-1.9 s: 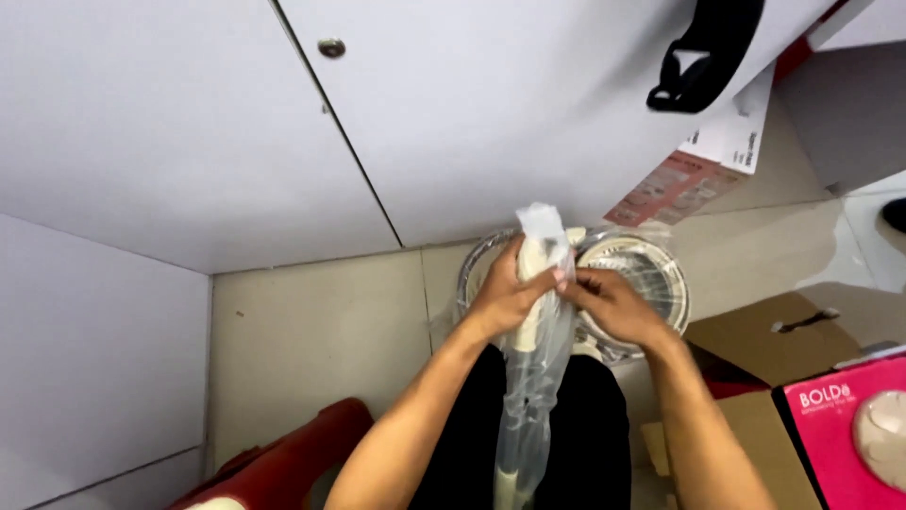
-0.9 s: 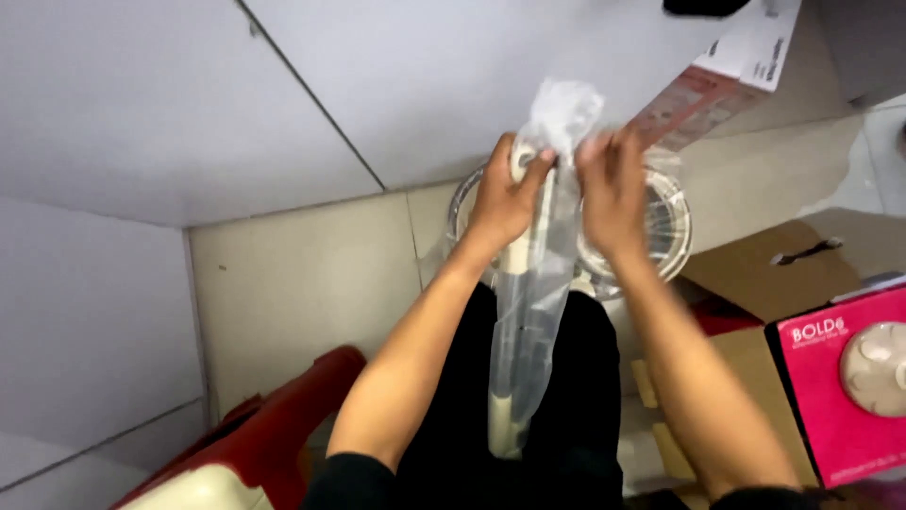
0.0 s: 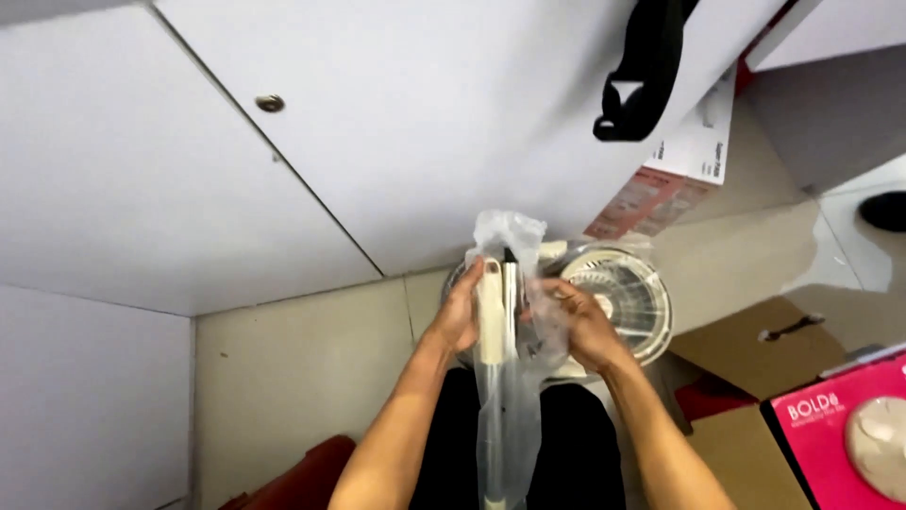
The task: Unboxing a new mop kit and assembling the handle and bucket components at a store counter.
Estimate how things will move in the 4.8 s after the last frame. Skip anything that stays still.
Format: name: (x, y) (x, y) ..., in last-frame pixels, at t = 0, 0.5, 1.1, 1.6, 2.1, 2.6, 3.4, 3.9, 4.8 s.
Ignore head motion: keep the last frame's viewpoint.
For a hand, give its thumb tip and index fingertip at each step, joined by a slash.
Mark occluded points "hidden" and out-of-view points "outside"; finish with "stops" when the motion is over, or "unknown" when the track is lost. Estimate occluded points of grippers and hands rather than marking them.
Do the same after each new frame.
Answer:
long clear plastic sleeve: (512, 368) (509, 377) (561, 374) (580, 354) (658, 330) (441, 316) (486, 315) (488, 307) (488, 307)
mop pole with cream grip: (491, 390) (523, 400) (582, 403) (771, 346) outside outside (792, 355) (890, 481) outside
steel mop pole with black tip: (510, 390) hidden hidden (747, 353) outside outside (761, 386) (838, 505) outside
left hand: (487, 259)/(515, 274) (494, 270)/(501, 266) (592, 424)/(595, 393) (615, 430)/(622, 383) (547, 417)/(553, 403) (322, 376)/(318, 375) (450, 311)/(433, 286) outside/(745, 490) (707, 448)/(704, 424)
right hand: (538, 313)/(528, 286) (511, 291)/(537, 262) (589, 273)/(593, 270) (723, 272)/(722, 277) outside outside (746, 270)/(740, 281) (775, 408)/(794, 403) (866, 457)/(877, 481)

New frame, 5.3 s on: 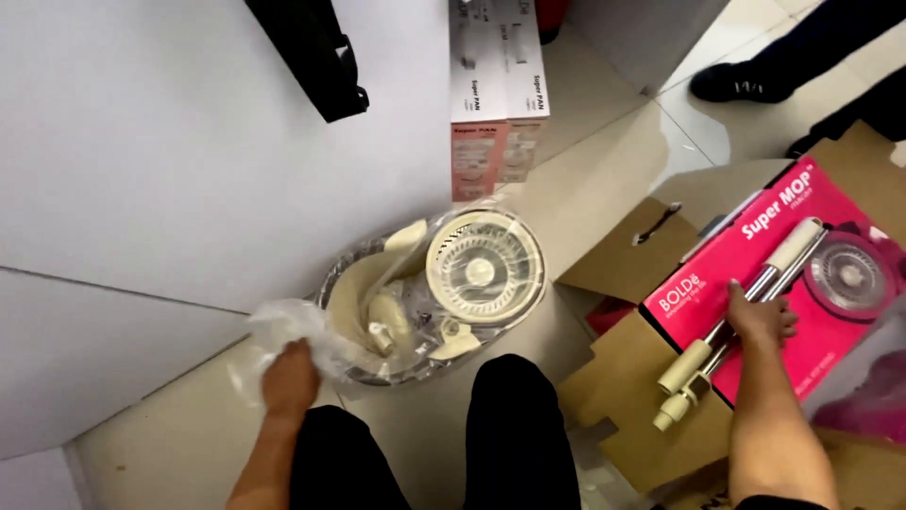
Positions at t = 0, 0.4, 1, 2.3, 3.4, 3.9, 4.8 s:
long clear plastic sleeve: (290, 337) (201, 445) stops
mop pole with cream grip: (745, 303) (723, 333) stops
steel mop pole with black tip: (747, 323) (730, 350) stops
round cream mop head disc: (388, 323) (385, 325) (349, 304) (342, 353) (383, 395) (368, 402) (392, 336)
small clear plastic bag: (388, 320) (399, 321) (373, 290) (371, 334) (408, 363) (396, 367) (404, 320)
left hand: (300, 365)/(306, 349) (385, 348)/(377, 319) (342, 308)/(340, 314) (340, 346)/(355, 356) (349, 340)/(368, 368) (341, 349)/(358, 378) (339, 332)/(354, 340)
right hand: (734, 281)/(789, 305) (445, 310)/(448, 302) (375, 322)/(379, 295) (402, 356)/(405, 372) (449, 322)/(443, 318) (422, 354)/(419, 351) (469, 300)/(449, 297)

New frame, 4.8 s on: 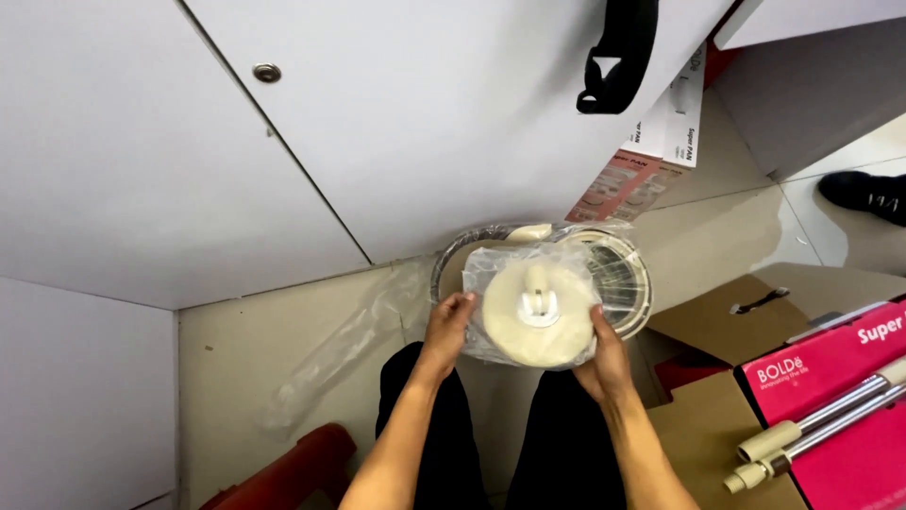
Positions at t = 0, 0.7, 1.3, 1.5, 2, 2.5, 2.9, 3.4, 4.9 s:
round cream mop head disc: (538, 310) (532, 345) (516, 321) (520, 315) (528, 316) (514, 326) (526, 354) (535, 370) (517, 378)
small clear plastic bag: (527, 303) (540, 331) (517, 297) (520, 298) (508, 298) (500, 308) (502, 320) (510, 331) (511, 343)
left hand: (476, 294)/(483, 305) (496, 302)/(511, 295) (499, 303)/(500, 309) (487, 304)/(490, 310) (476, 304)/(491, 311) (469, 292)/(482, 296) (500, 310)/(496, 304) (494, 315)/(500, 331) (491, 338)/(495, 319)
right hand: (599, 303)/(572, 296) (589, 304)/(575, 282) (526, 301)/(519, 316) (524, 308)/(515, 320) (499, 320)/(485, 318) (516, 321)/(517, 324) (507, 337)/(505, 322) (512, 347)/(518, 347) (512, 356)/(501, 344)

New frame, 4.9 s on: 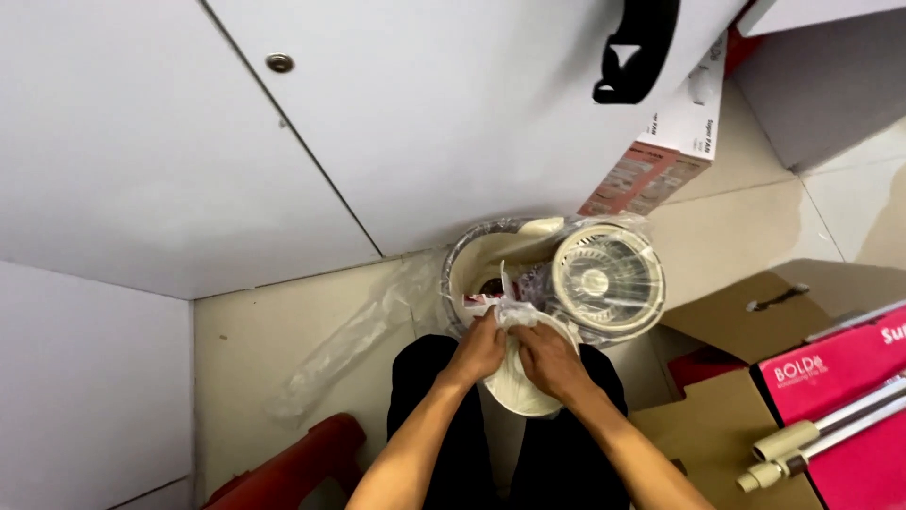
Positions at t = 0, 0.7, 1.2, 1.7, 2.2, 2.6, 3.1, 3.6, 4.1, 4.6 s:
round cream mop head disc: (527, 368) (504, 375) (502, 377) (521, 383) (525, 376) (523, 366) (528, 349) (531, 360) (525, 325) (524, 303)
small clear plastic bag: (521, 333) (504, 332) (501, 341) (513, 330) (529, 337) (524, 322) (518, 337) (518, 337) (507, 337) (505, 331)
left hand: (500, 328)/(505, 310) (505, 336)/(496, 312) (484, 343)/(483, 314) (498, 350)/(511, 316) (484, 362)/(508, 322) (493, 332)/(508, 312) (476, 324)/(497, 303) (490, 307)/(500, 318) (479, 282)/(486, 292) (461, 281)/(474, 282)
right hand: (521, 346)/(511, 334) (526, 357)/(527, 365) (520, 370)/(530, 377) (515, 354)/(520, 330) (562, 318)/(556, 311) (540, 344)/(537, 319) (552, 316)/(550, 310) (537, 320)/(542, 314) (560, 290)/(561, 294) (581, 289)/(576, 293)

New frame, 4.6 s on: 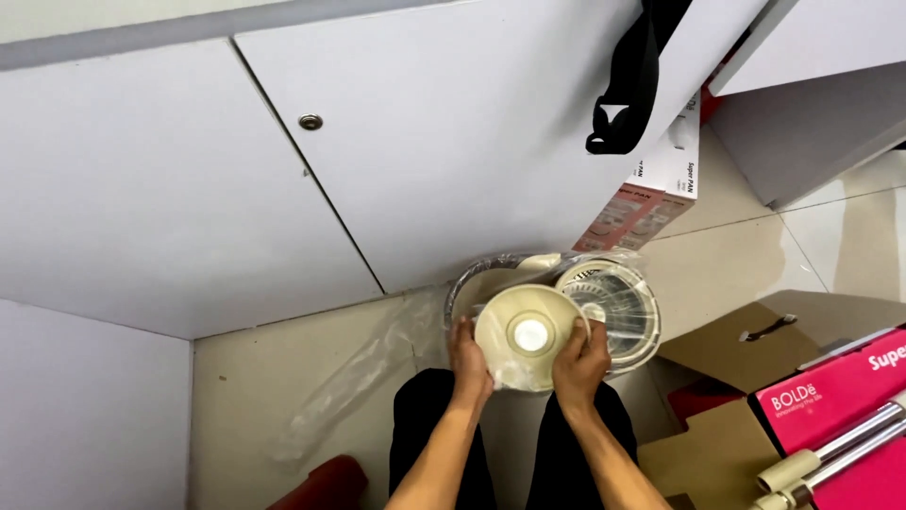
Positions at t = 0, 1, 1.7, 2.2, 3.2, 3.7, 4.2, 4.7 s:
steel mop pole with black tip: (852, 460) (852, 460) (852, 460) (852, 460) (852, 460) (851, 451) (823, 453) (866, 489)
round cream mop head disc: (529, 337) (525, 328) (530, 322) (525, 308) (768, 424) (819, 434) (810, 434) (801, 441)
small clear plastic bag: (512, 366) (485, 347) (506, 356) (409, 360) hidden hidden hidden hidden
left hand: (469, 316)/(481, 318) (472, 310)/(489, 314) (487, 278)/(504, 278) (405, 318)/(388, 310) (722, 467)/(786, 416) (807, 473)/(822, 436) (817, 473)/(809, 433) (805, 475)/(785, 469)
right hand: (583, 323)/(578, 327) (560, 300)/(553, 304) (565, 288)/(552, 295) (546, 293)/(533, 297) (810, 461)/(801, 456) (802, 469)/(808, 468) (785, 471)/(787, 477) (848, 505)/(817, 500)

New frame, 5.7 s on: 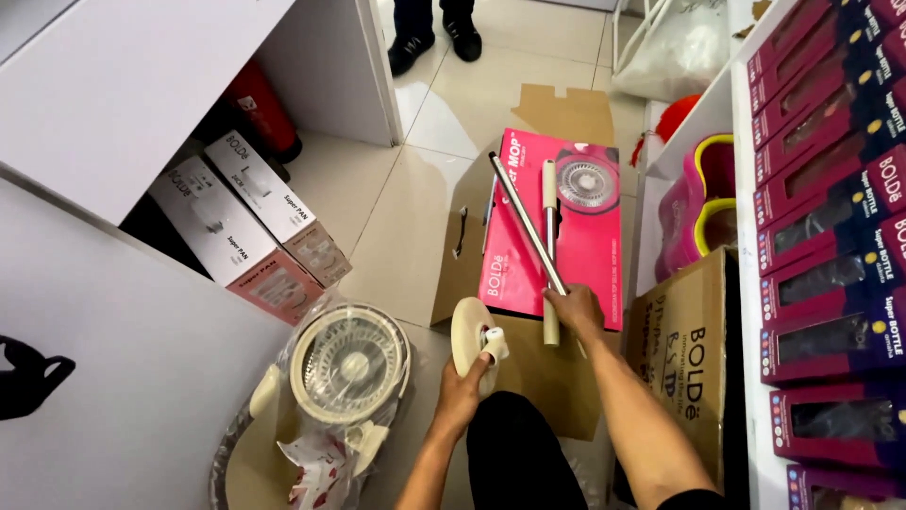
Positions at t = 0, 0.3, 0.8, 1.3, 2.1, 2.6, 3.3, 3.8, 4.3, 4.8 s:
steel mop pole with black tip: (541, 252) (548, 254) (568, 256) (524, 252) (255, 425) outside outside outside outside (236, 422)
round cream mop head disc: (474, 344) (477, 346) (477, 349) (471, 332) outside outside outside outside outside outside
left hand: (485, 353)/(483, 341) (488, 355)/(485, 343) (488, 360)/(487, 348) (491, 340)/(480, 337) outside outside outside outside outside outside
right hand: (543, 290)/(554, 296) (544, 290)/(561, 298) (560, 291)/(586, 305) (522, 286)/(529, 302) outside/(316, 505) outside outside outside outside outside

